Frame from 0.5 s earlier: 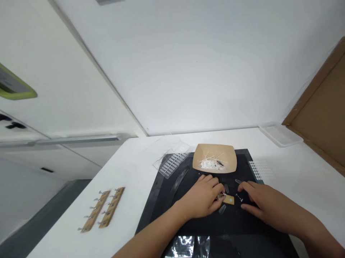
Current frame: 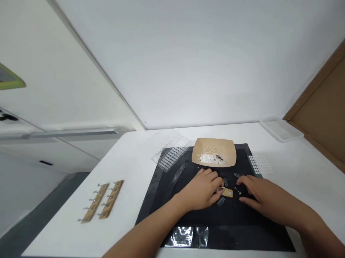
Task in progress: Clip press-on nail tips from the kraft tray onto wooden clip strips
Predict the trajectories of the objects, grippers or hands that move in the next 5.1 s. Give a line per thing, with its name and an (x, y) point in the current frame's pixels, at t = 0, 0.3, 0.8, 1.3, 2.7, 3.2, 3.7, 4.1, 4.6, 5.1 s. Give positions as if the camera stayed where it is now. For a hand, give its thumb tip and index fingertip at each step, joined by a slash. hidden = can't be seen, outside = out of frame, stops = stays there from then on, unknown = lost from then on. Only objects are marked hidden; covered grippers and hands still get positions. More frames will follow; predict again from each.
small metal nail-holder peg: (238, 191) (238, 191) (238, 191) (238, 191) hidden hidden (228, 177) (228, 170) (237, 157) (243, 153)
left hand: (223, 191)/(221, 189) (222, 192)/(221, 189) (223, 191)/(221, 189) (223, 191)/(221, 189) (224, 189)/(221, 188) (222, 191)/(219, 188) (219, 183)/(215, 180) (183, 157)/(181, 161) (190, 154)/(190, 157) (217, 154)/(218, 156)
right hand: (243, 198)/(238, 188) (243, 198)/(238, 188) (243, 197)/(238, 187) (244, 198)/(239, 188) (237, 188)/(239, 187) (232, 182)/(234, 185) (228, 175)/(231, 179) (229, 170)/(229, 172) (238, 159)/(232, 155) (246, 153)/(239, 152)

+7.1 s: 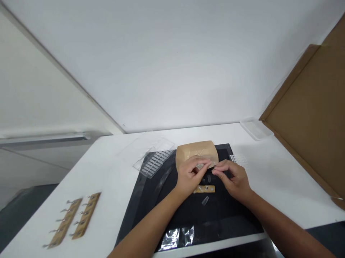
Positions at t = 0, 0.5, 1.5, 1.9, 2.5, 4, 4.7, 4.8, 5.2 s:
small metal nail-holder peg: (213, 168) (215, 168) (213, 171) (214, 169) (220, 167) (212, 173) (209, 182) (209, 184) (208, 187)
left hand: (209, 164)/(211, 164) (212, 170)/(215, 170) (211, 172)/(210, 176) (210, 173)/(208, 178) (211, 180)/(213, 182) (211, 183)/(215, 176) (210, 188)/(208, 190) (211, 191)/(207, 194) (209, 195)/(206, 199)
right hand: (215, 171)/(216, 173) (216, 171)/(217, 174) (216, 172)/(216, 172) (217, 171)/(213, 166) (221, 168)/(218, 168) (213, 175)/(213, 176) (212, 183)/(211, 185) (212, 184)/(211, 187) (214, 185)/(210, 190)

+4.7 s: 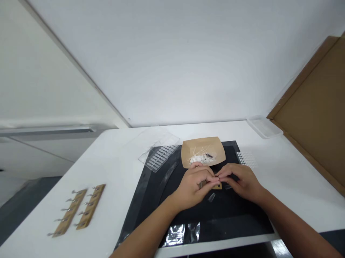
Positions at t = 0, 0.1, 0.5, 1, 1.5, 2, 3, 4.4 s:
small metal nail-holder peg: (218, 177) (218, 179) (217, 181) (217, 174) (218, 176) (215, 174) (225, 166) (231, 173)
left hand: (219, 183)/(217, 185) (221, 186)/(217, 189) (219, 189)/(215, 194) (216, 179)/(214, 182) (217, 178)/(214, 186) (214, 177)/(213, 180) (212, 184)/(215, 187) (191, 154)/(194, 150)
right hand: (220, 178)/(219, 180) (221, 179)/(220, 182) (222, 180)/(219, 185) (221, 175)/(216, 172) (226, 175)/(219, 180) (221, 174)/(215, 173) (226, 165)/(224, 165) (230, 175)/(230, 174)

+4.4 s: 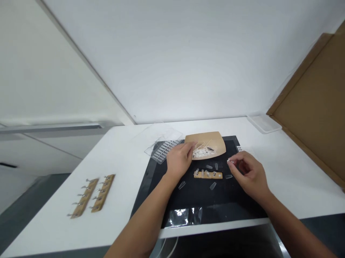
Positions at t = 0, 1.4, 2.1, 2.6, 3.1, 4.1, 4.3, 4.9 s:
small metal nail-holder peg: (231, 162) (220, 174) (220, 175) (219, 166) stops
left hand: (193, 146)/(196, 143) (216, 176)/(216, 171) (217, 170)/(216, 172) (215, 163)/(218, 163) (216, 164)/(219, 167) (219, 168)/(220, 165) stops
right hand: (229, 163)/(229, 163) (222, 175)/(221, 177) (222, 175)/(221, 177) (218, 169)/(217, 166) (219, 167)/(219, 170) (221, 166)/(219, 171) (222, 165)/(221, 172) (221, 167)/(222, 176)

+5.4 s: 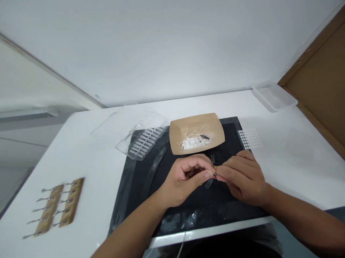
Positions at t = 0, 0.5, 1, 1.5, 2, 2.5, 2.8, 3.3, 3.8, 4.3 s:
small metal nail-holder peg: (215, 174) (218, 176) (221, 177) (211, 173) (210, 172) (210, 174) (212, 175) (216, 167) (209, 168) (210, 170)
left hand: (214, 172)/(214, 177) (204, 159)/(206, 167) (204, 157)/(205, 156) (205, 162)/(210, 162) (188, 152)/(194, 153) (180, 143)/(181, 141) (181, 143)/(182, 142) (207, 168)/(202, 157) (207, 170)/(202, 166) (209, 171)/(202, 165)
right hand: (219, 173)/(217, 176) (223, 173)/(218, 175) (225, 174)/(220, 174) (216, 171)/(213, 174) (211, 173)/(210, 172) (210, 172)/(208, 172) (209, 174)/(207, 173) (213, 166)/(214, 166) (207, 167)/(211, 169) (209, 171)/(211, 170)

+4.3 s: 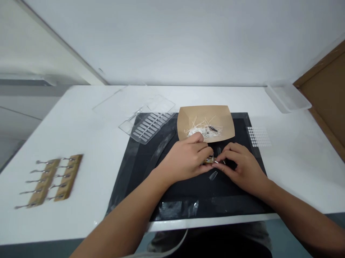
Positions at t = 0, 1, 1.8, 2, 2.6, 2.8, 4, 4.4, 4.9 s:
small metal nail-holder peg: (216, 162) (216, 163) (215, 161) (215, 162) (223, 162) (223, 162) (223, 162) (223, 162) hidden
left hand: (216, 163)/(209, 156) (215, 164)/(208, 159) (211, 164)/(209, 165) (211, 163)/(215, 162) (211, 155)/(215, 157) (215, 158)/(217, 160) (209, 163)/(212, 162) (206, 160)/(207, 156) (202, 171)/(209, 156)
right hand: (215, 163)/(217, 163) (217, 162)/(216, 162) (217, 162)/(219, 162) (217, 162)/(219, 163) (217, 163)/(215, 156) (215, 167)/(215, 159) (210, 164)/(213, 161) (212, 161)/(210, 157) (213, 161)/(209, 158)

